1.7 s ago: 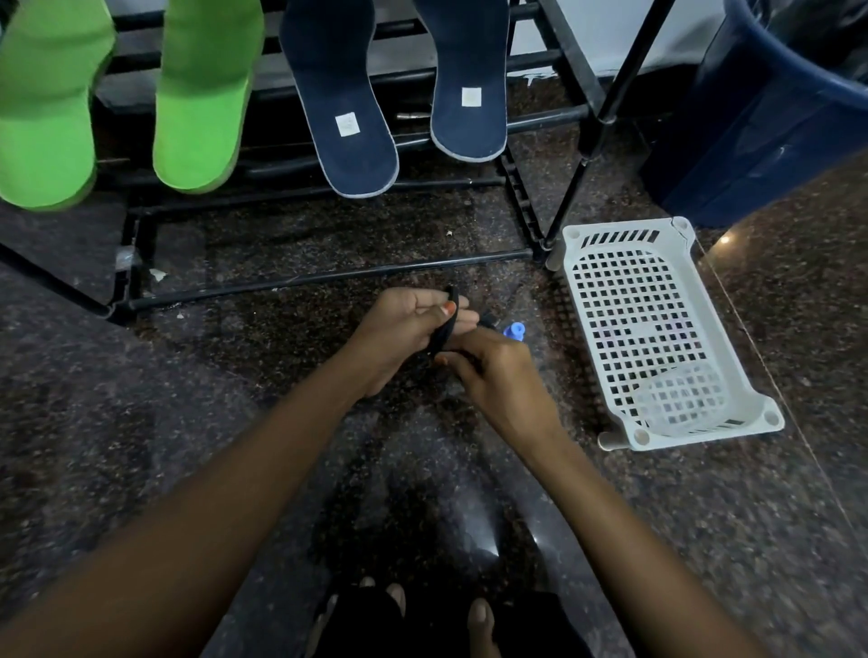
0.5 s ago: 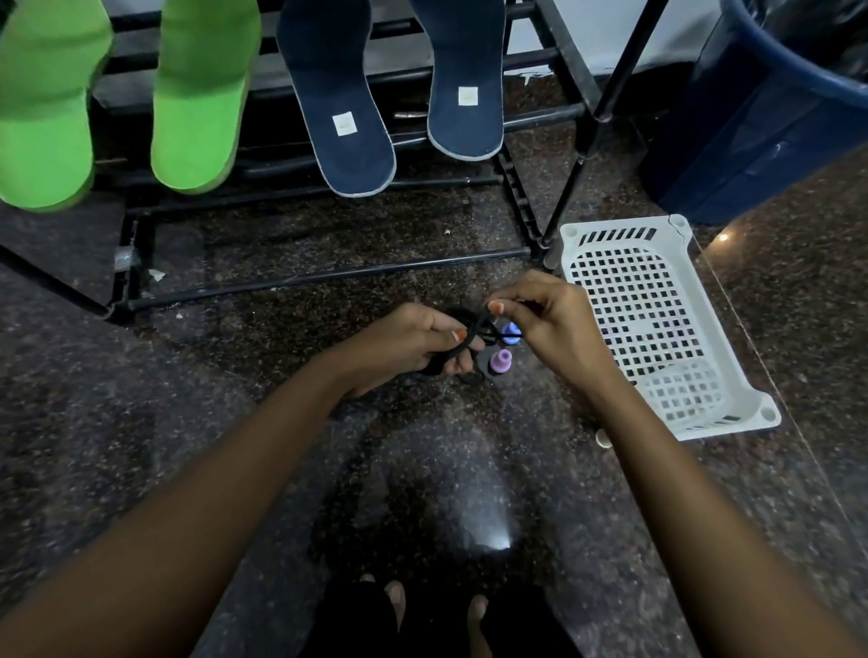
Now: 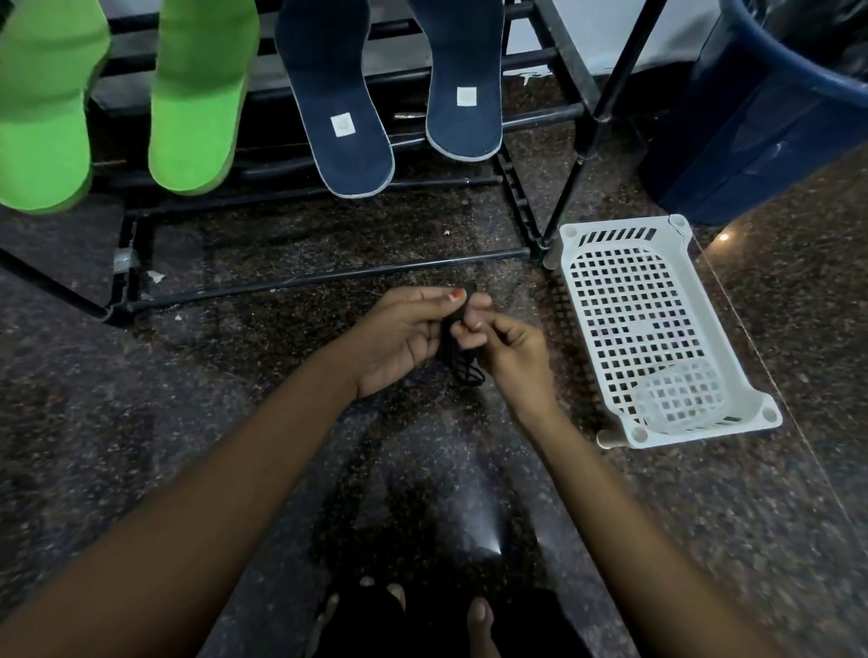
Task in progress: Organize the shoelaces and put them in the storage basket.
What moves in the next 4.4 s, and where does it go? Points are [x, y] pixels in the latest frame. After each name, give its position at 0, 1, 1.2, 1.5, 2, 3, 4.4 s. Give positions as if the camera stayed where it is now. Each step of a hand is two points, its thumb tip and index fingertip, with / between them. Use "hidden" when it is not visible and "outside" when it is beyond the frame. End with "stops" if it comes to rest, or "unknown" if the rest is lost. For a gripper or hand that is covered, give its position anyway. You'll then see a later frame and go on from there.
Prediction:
black shoelace: [456, 326] [446, 348] [455, 347] [458, 328] [443, 311] [456, 349] [473, 347]
left hand: [464, 299]/[486, 308] [456, 330]/[472, 348] [461, 333]/[485, 352] [463, 306]/[495, 320] [442, 285]/[467, 280] [467, 331]/[486, 348] [475, 333]/[485, 322]
right hand: [469, 318]/[456, 325] [449, 335]/[449, 333] [474, 314]/[470, 322] [492, 299]/[486, 293] [443, 349]/[443, 370] [483, 327]/[472, 329] [492, 331]/[479, 321]

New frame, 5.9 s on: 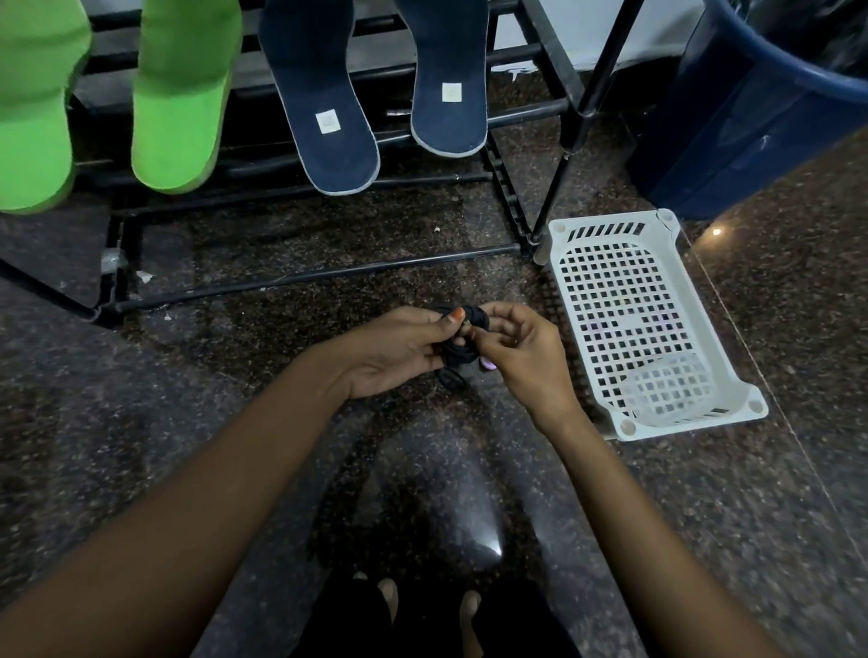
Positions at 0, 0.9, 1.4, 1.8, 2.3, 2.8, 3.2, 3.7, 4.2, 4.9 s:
black shoelace: [460, 336] [515, 331] [575, 291] [618, 255] [589, 254] [589, 260] [584, 261] stops
left hand: [462, 315]/[476, 332] [494, 334]/[509, 318] [534, 308]/[535, 273] [516, 315]/[527, 294] [489, 318]/[507, 302] [484, 317]/[499, 300] [480, 319]/[495, 304] [474, 319]/[489, 303] [481, 316]/[496, 299] [473, 318]/[486, 300]
right hand: [468, 332]/[471, 312] [514, 312]/[516, 311] [567, 293]/[572, 289] [616, 265]/[623, 268] [592, 262]/[596, 274] [601, 255]/[600, 271] [589, 268]/[587, 266] [582, 274]/[582, 275] [582, 272]/[582, 269] [597, 272]/[600, 259]

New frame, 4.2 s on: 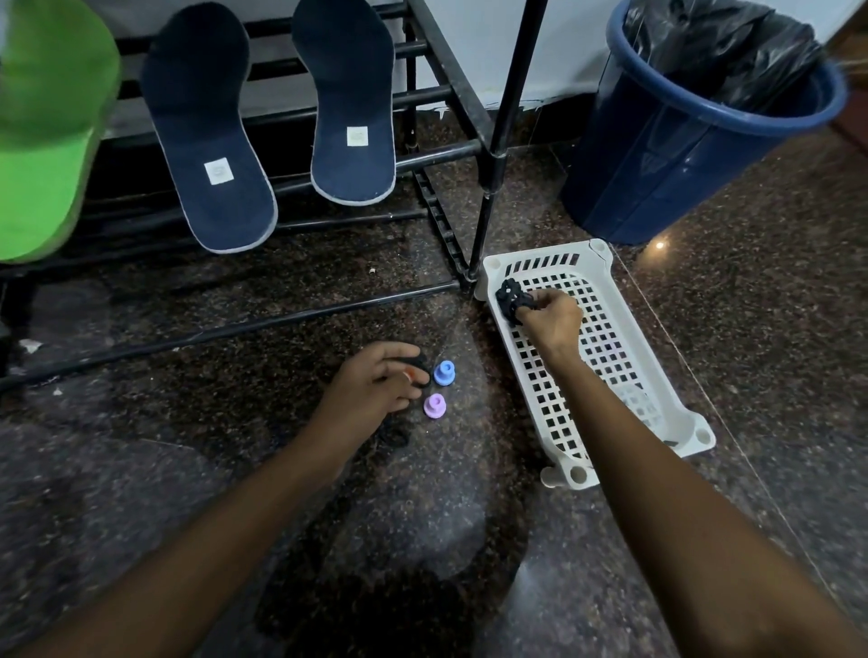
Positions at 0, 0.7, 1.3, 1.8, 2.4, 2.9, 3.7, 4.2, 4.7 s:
black shoelace: [513, 300] [516, 294] [510, 301] [512, 303] [496, 311] stops
black shoelace: [415, 373] [415, 373] [415, 373] [415, 373] [415, 373] [337, 387] [286, 388] [321, 369] [318, 411]
left hand: [412, 368]/[425, 350] [403, 371]/[415, 351] [410, 374]/[421, 355] [412, 377]/[423, 358] [364, 370]/[380, 358] [307, 408]/[322, 397] [331, 368]/[329, 364] [339, 358]/[337, 360] [366, 353]/[369, 359]
right hand: [522, 307]/[521, 304] [536, 306]/[539, 292] [512, 299]/[528, 297] [524, 305]/[523, 294] [503, 311]/[491, 304] [362, 404]/[366, 395] [371, 350]/[360, 345] [476, 304]/[466, 302] [361, 382]/[370, 330]

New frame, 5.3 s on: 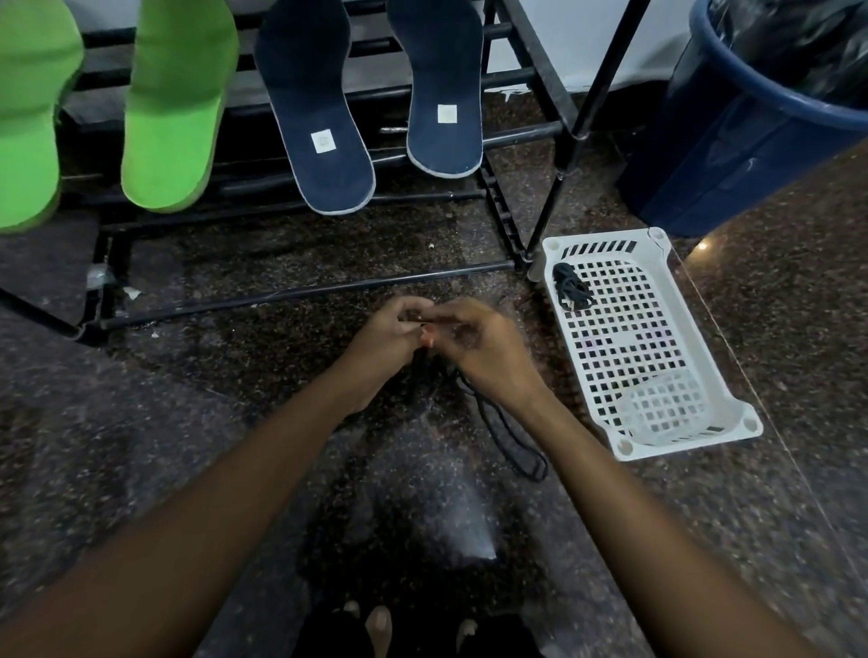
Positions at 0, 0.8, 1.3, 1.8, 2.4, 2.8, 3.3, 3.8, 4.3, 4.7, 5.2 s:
black shoelace: [468, 383] [475, 377] [474, 377] [489, 362] [484, 371] [450, 351] [466, 373] [477, 358] [453, 323] [454, 345] [461, 357]
left hand: [440, 327]/[437, 310] [416, 417]/[421, 406] [439, 349]/[449, 367] [462, 345]/[477, 349] [466, 311]/[485, 312] [449, 287]/[468, 279] [446, 322]/[461, 316] [469, 309]/[498, 311] [448, 294]/[469, 277] [450, 321]/[465, 313] [470, 336]/[483, 334]
right hand: [427, 330]/[423, 310] [482, 322]/[480, 311] [447, 348]/[430, 332] [499, 303]/[491, 302] [485, 299]/[473, 284] [436, 349]/[426, 343] [469, 312]/[458, 306] [486, 293]/[477, 282] [444, 347]/[434, 354] [457, 340]/[444, 332] [490, 309]/[481, 301]

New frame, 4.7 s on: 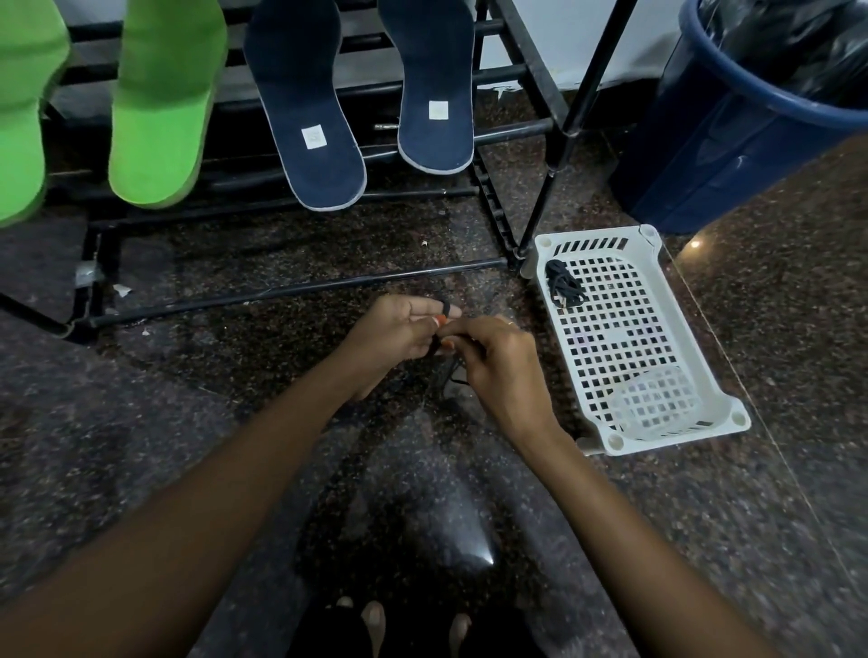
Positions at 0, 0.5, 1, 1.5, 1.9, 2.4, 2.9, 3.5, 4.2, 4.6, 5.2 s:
black shoelace: [442, 339] [452, 351] [454, 327] [452, 317] [450, 338] [466, 349] [455, 315] [453, 343] [464, 345] [454, 350] [446, 346]
left hand: [442, 317]/[458, 310] [462, 332]/[475, 330] [455, 301]/[482, 297] [452, 299]/[472, 287] [454, 320]/[465, 308] [471, 330]/[493, 345] [454, 293]/[479, 282] [453, 331]/[461, 326] [473, 332]/[496, 340] [464, 329]/[486, 335] [453, 317]/[478, 320]
right hand: [450, 336]/[437, 328] [482, 306]/[473, 297] [472, 333]/[457, 342] [456, 345]/[449, 353] [456, 347]/[448, 343] [486, 310]/[484, 311] [456, 338]/[449, 357] [466, 329]/[460, 328] [490, 302]/[493, 302] [511, 297]/[514, 310] [469, 288]/[448, 288]

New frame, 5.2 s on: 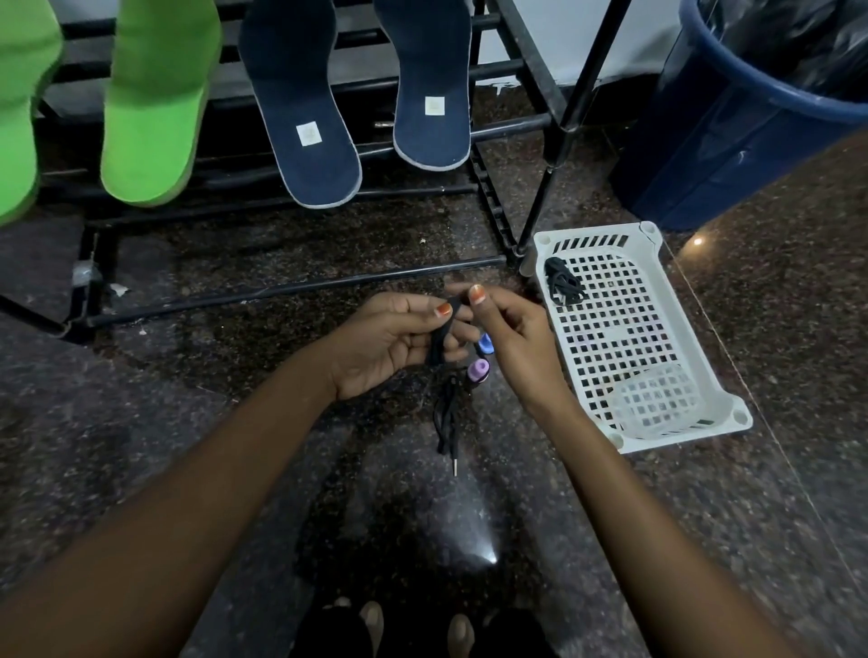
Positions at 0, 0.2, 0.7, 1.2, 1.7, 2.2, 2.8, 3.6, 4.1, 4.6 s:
black shoelace: [442, 345] [444, 343] [435, 310] [435, 334] [442, 349] [448, 326] [438, 322] [452, 334] [436, 313] [441, 346]
left hand: [450, 315]/[475, 318] [452, 314]/[479, 318] [434, 284]/[459, 280] [444, 318]/[453, 314] [452, 325]/[473, 345] [456, 304]/[481, 302] [445, 315]/[460, 305] [456, 312]/[484, 320] [441, 302]/[457, 289] [448, 317]/[460, 343]
right hand: [466, 286]/[444, 286] [468, 294]/[457, 314] [428, 343]/[438, 369] [440, 352]/[437, 346] [462, 320]/[457, 316] [462, 327]/[445, 327] [434, 355]/[432, 344] [475, 313]/[467, 304] [434, 359]/[427, 345] [452, 340]/[444, 335]

